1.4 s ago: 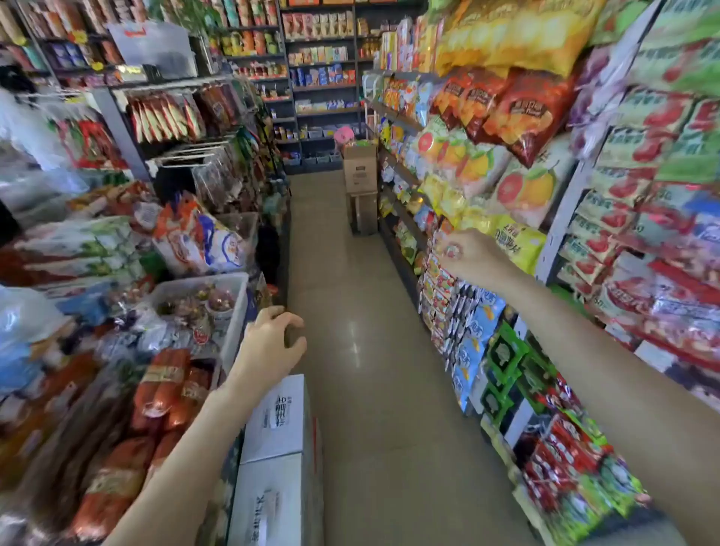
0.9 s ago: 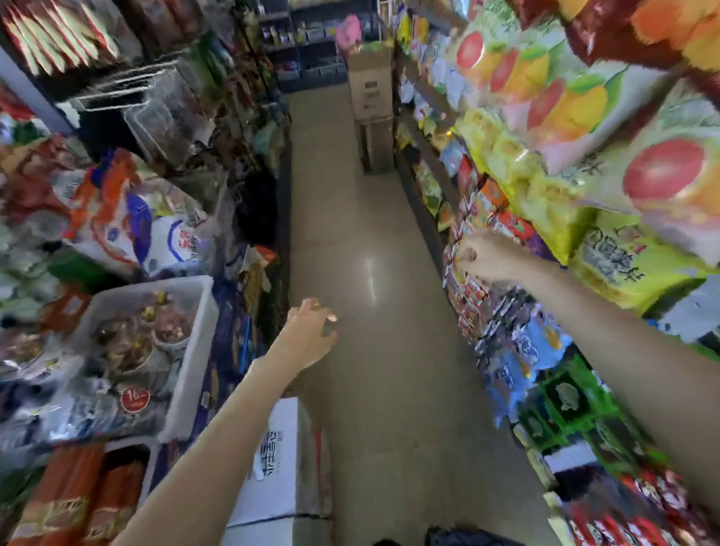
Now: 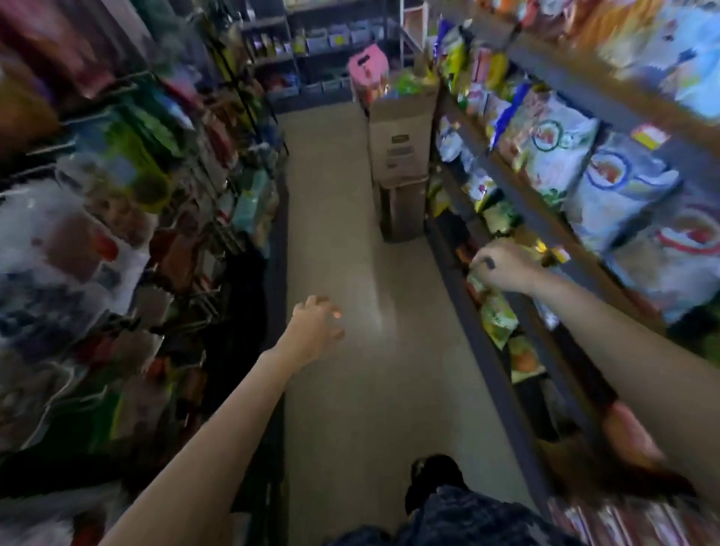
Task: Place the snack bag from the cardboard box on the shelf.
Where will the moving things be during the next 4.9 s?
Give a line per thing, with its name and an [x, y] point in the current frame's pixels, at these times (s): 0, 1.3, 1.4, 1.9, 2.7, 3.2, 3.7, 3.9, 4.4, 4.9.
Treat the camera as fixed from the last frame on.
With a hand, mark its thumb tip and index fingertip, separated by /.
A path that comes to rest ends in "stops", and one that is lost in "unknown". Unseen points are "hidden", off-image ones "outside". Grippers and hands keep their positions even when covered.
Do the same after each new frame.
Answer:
red and clear jelly snack bag: hidden [408, 85] [408, 85] [408, 85] [393, 69] [384, 35] [404, 76] [420, 75] [440, 74] [443, 78]
left hand: [340, 321]/[340, 305] [303, 45]/[303, 47] [308, 40]/[309, 42] [356, 35]/[363, 34] [377, 34]/[385, 35] [372, 23]/[388, 32] [395, 73]/[410, 62] [410, 78]/[420, 60] [429, 81]/[439, 71] [436, 90]/[448, 70]
right hand: [473, 264]/[468, 265] [343, 35]/[349, 34] [347, 34]/[355, 32] [377, 54]/[394, 56] [383, 55]/[392, 55] [372, 26]/[381, 24] [394, 77]/[407, 69] [412, 83]/[421, 68] [443, 71]/[451, 62] [443, 84]/[452, 73]

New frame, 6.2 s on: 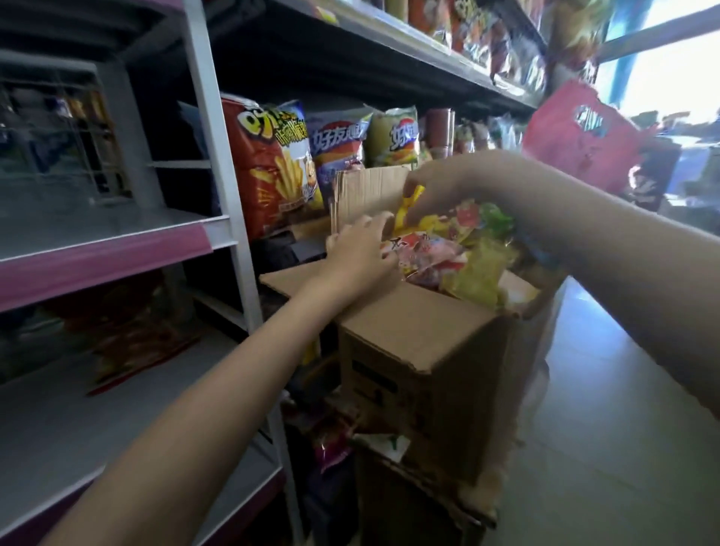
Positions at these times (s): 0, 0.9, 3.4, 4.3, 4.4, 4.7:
red-topped bag of pink jellies: [425, 254] [283, 242] [6, 376] stops
large pink and blue snack bag: [579, 144] [579, 144] [577, 158] [473, 55] [365, 126] [21, 452]
left hand: [395, 246]/[390, 210] [226, 236]/[225, 215] [441, 219]/[433, 197] [404, 162]/[351, 119] [356, 203]/[282, 147] [153, 481]/[4, 388]
right hand: [402, 217]/[409, 191] [292, 222]/[295, 200] [487, 174]/[505, 137] [520, 62]/outside [405, 124]/[416, 55] [165, 403]/[131, 355]

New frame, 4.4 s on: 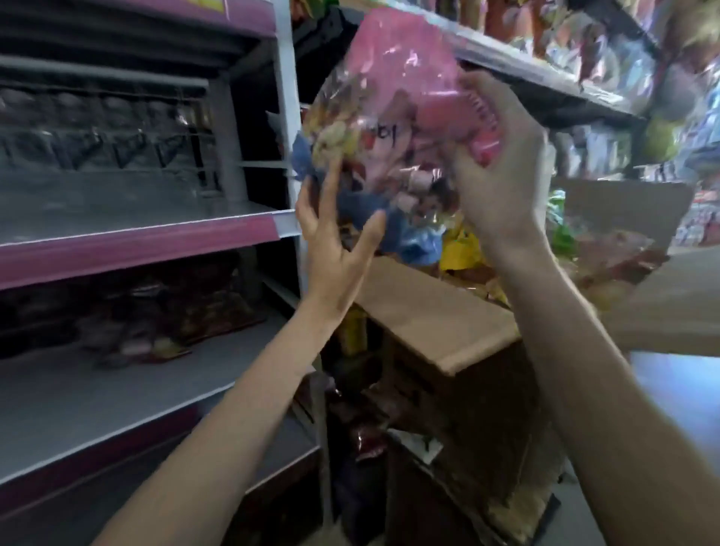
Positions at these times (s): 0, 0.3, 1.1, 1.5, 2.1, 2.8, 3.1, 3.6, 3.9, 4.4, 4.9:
large pink and blue snack bag: [391, 135] [110, 365] outside outside outside outside outside outside outside outside hidden
yellow and green snack bag: [467, 248] [467, 248] [467, 248] [467, 248] [467, 248] [487, 226] [502, 167] [116, 288] [34, 401] outside outside
left hand: [391, 203]/[333, 152] [203, 421]/[111, 329] [22, 376]/outside [71, 369]/[50, 339] [471, 189]/[462, 163] [444, 227]/[437, 212] [432, 198]/[415, 186] [104, 283]/[94, 256] outside outside [12, 403]/outside
right hand: [443, 133]/[459, 70] [219, 362]/[198, 317] [58, 377]/[53, 329] [131, 357]/[133, 315] [449, 160]/[463, 130] [494, 238]/[491, 213] [516, 149]/[525, 154] [186, 350]/[206, 257] [87, 457]/[115, 340] [31, 442]/[3, 376] [120, 358]/[110, 315]

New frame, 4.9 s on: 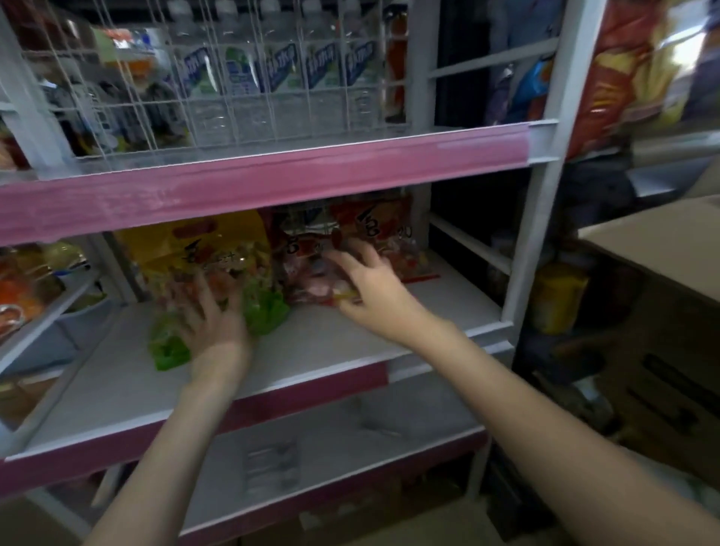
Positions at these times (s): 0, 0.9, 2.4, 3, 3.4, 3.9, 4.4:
yellow and green snack bag: [208, 287] hidden [229, 292] stops
red and clear jelly snack bag: hidden outside [675, 184] [330, 289] [333, 283] stops
left hand: [243, 319]/[231, 270] outside [640, 248]/[646, 211] [309, 324]/[299, 259] [388, 269]/[397, 228] outside outside
right hand: [334, 295]/[324, 246] outside [640, 179]/[610, 179] [338, 320]/[327, 281] [555, 187]/[576, 144] outside outside

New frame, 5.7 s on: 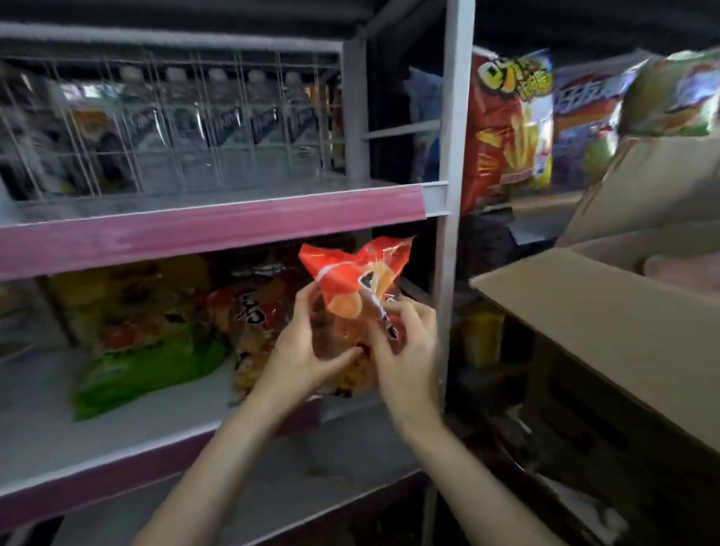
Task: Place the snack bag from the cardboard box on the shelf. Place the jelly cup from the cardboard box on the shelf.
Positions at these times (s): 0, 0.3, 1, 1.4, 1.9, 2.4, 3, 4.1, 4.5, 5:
red and clear jelly snack bag: [354, 304] [322, 313] [364, 310] [364, 310] hidden hidden hidden hidden hidden hidden
orange jelly cup: outside outside outside outside outside outside outside [463, 28] [300, 120] [296, 139]
pink jelly cup: [684, 271] [684, 271] [684, 271] [684, 271] [684, 271] [684, 271] hidden outside [364, 136] [342, 142]
left hand: [370, 349]/[340, 284] [311, 336]/[299, 299] [353, 276]/[361, 240] [614, 165]/[616, 132] [710, 224]/[686, 205] outside/[714, 163] outside [510, 51]/[438, 44] [330, 134]/[290, 117] [313, 159]/[270, 122]
right hand: [365, 316]/[367, 305] [347, 330]/[338, 286] [468, 189]/[490, 165] outside outside outside outside outside/[634, 22] [360, 159]/[395, 135] [339, 159]/[368, 147]

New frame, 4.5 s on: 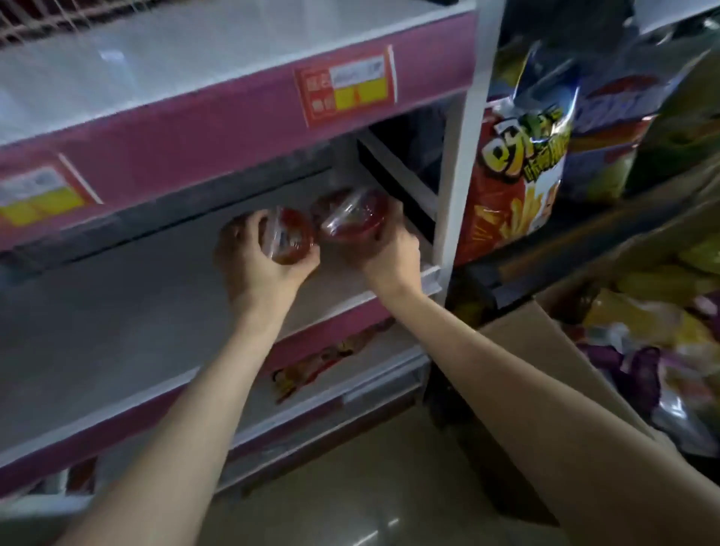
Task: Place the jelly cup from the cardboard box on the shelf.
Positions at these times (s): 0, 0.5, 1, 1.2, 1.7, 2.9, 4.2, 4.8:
orange jelly cup: [286, 236] [283, 232] [341, 197] stops
pink jelly cup: [353, 220] [327, 175] [331, 151] stops
orange jelly cup: hidden hidden hidden hidden hidden outside [415, 309] [238, 247]
yellow-green jelly cup: outside outside outside outside outside outside [466, 284] [319, 250]
left hand: [320, 246]/[270, 210] [304, 247]/[248, 204] [356, 206]/[325, 161] [359, 214]/[307, 163] [630, 341]/[641, 292] outside [381, 319]/[358, 257] [264, 259]/[252, 204]
right hand: [351, 247]/[385, 197] [326, 206]/[355, 169] [426, 281]/[445, 235] [456, 278]/[475, 233] outside outside [467, 324]/[502, 255] [320, 287]/[330, 222]

